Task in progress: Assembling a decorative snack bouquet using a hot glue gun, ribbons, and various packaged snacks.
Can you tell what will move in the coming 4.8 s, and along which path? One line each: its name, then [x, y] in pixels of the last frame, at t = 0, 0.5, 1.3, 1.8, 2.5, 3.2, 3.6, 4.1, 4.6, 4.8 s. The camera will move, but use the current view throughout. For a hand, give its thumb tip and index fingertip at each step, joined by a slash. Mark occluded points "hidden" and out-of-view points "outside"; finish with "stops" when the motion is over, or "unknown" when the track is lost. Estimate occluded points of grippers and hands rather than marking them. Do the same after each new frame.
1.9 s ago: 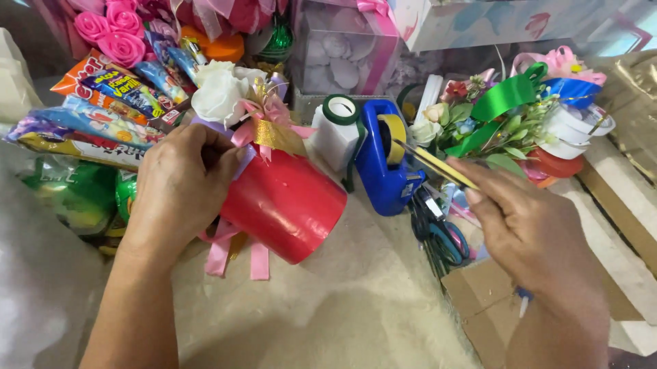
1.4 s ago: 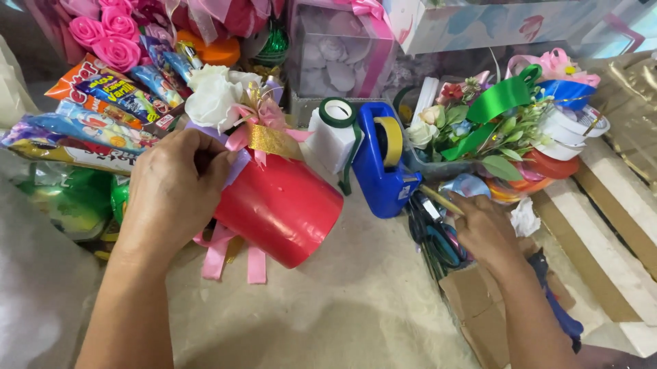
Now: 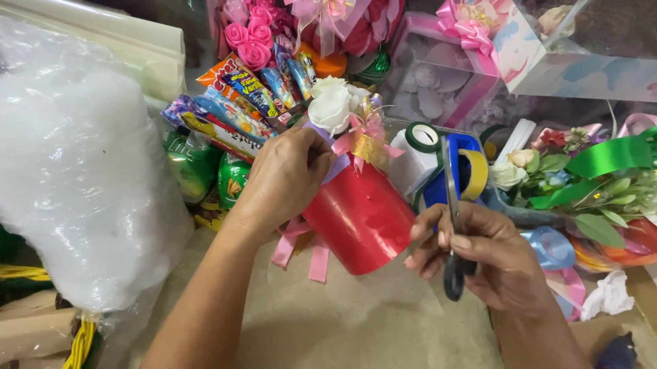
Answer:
black-handled scissors: [453, 223] [448, 190] [406, 180] [407, 178] [423, 178] [399, 185] [388, 185] [388, 184] [385, 192] [385, 202]
snack bouquet in a red pot: [323, 172] [330, 167] [337, 165] [343, 165] [344, 170] [343, 171] [341, 172] [343, 170] [333, 171] [329, 172]
left hand: [322, 156]/[321, 161] [345, 170]/[339, 162] [363, 195]/[356, 194] unknown
right hand: [451, 241]/[434, 237] [439, 202]/[426, 177] [403, 186]/[389, 169] [401, 184]/[387, 172] [415, 184]/[406, 188] [397, 188]/[382, 176] [384, 189]/[370, 168] [382, 187]/[367, 163] [380, 198]/[367, 171] [379, 209]/[373, 203]

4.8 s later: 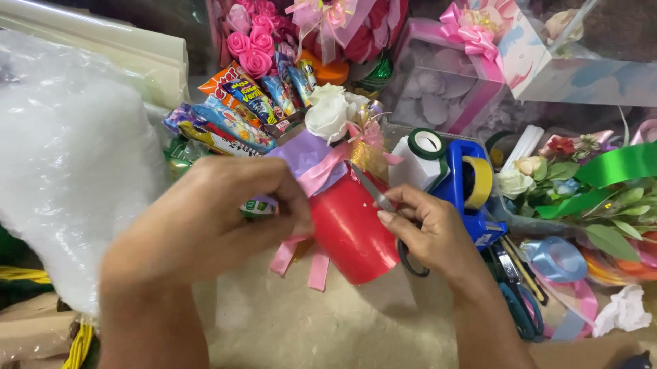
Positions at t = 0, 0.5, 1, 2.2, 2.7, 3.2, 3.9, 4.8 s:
black-handled scissors: [387, 208] [382, 208] [379, 204] [373, 203] [385, 199] stops
left hand: [278, 229]/[289, 235] [321, 176]/[306, 174] [329, 173]/[316, 159] [328, 175]/[315, 165] [344, 169]/[317, 160] [346, 171]/[321, 161] stops
right hand: [381, 215]/[375, 209] [378, 220]/[378, 213] [379, 218]/[385, 216] [369, 213]/[379, 220] [383, 211]/[393, 217] [378, 205]/[386, 215] [376, 211]/[390, 220] [373, 207]/[383, 221]

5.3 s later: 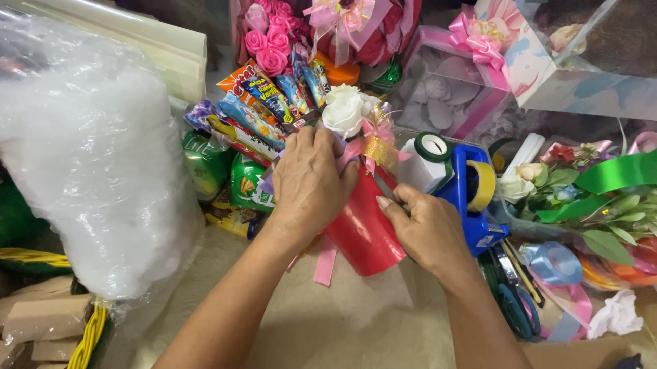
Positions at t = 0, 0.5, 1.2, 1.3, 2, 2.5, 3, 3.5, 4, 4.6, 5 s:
black-handled scissors: [390, 196] [389, 198] [389, 194] [389, 193] [396, 201] [388, 204] [386, 203] [383, 200] [379, 198] [375, 198] [370, 195]
left hand: [354, 168]/[333, 156] [354, 168]/[334, 157] [353, 169]/[335, 156] [350, 170]/[336, 156] [333, 174]/[325, 163] [327, 171]/[331, 175] [335, 173]/[333, 172] [335, 170]/[336, 169] [337, 168]/[330, 172] [331, 174]/[332, 173] [335, 168]/[337, 166]
right hand: [380, 204]/[389, 218] [380, 202]/[387, 219] [384, 204]/[388, 218] [385, 205]/[392, 218] [393, 216]/[396, 212] [383, 213]/[393, 209] [384, 215]/[389, 203] [384, 210]/[382, 190] [384, 215]/[377, 184] [380, 213]/[372, 186] [378, 210]/[367, 185]

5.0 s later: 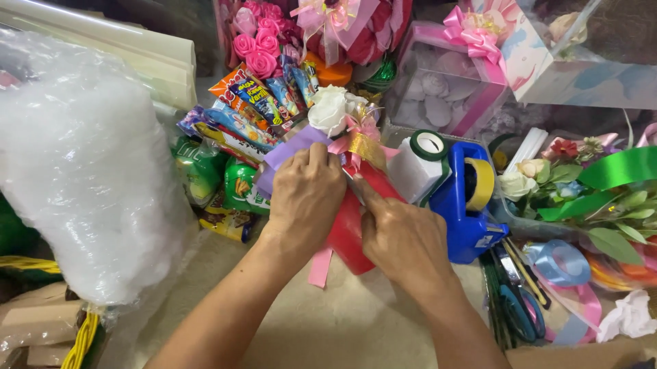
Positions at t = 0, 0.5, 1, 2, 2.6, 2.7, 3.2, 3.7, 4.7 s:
left hand: [324, 170]/[326, 168] [330, 167]/[329, 166] [323, 165]/[323, 162] [323, 169]/[318, 169] [325, 159]/[324, 160] [326, 157]/[325, 159] [320, 154]/[313, 155] [314, 155]/[309, 159] [314, 160]/[314, 161]

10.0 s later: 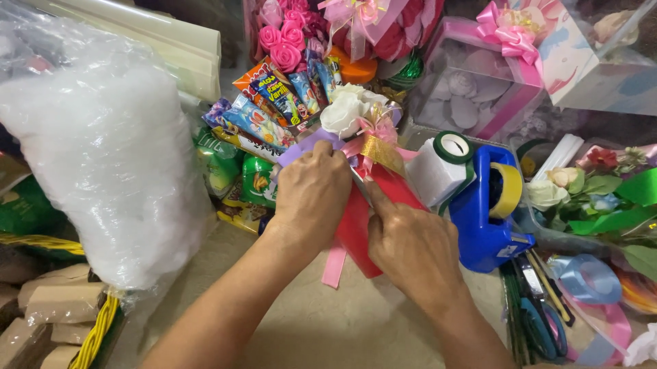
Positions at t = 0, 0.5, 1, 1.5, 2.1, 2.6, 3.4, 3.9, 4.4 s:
left hand: [330, 167]/[334, 169] [333, 169]/[334, 167] [336, 164]/[331, 165] [338, 165]/[337, 165] [336, 161]/[330, 157] [346, 162]/[344, 162] [336, 151]/[342, 158] [343, 153]/[335, 152] [345, 151]/[338, 154]

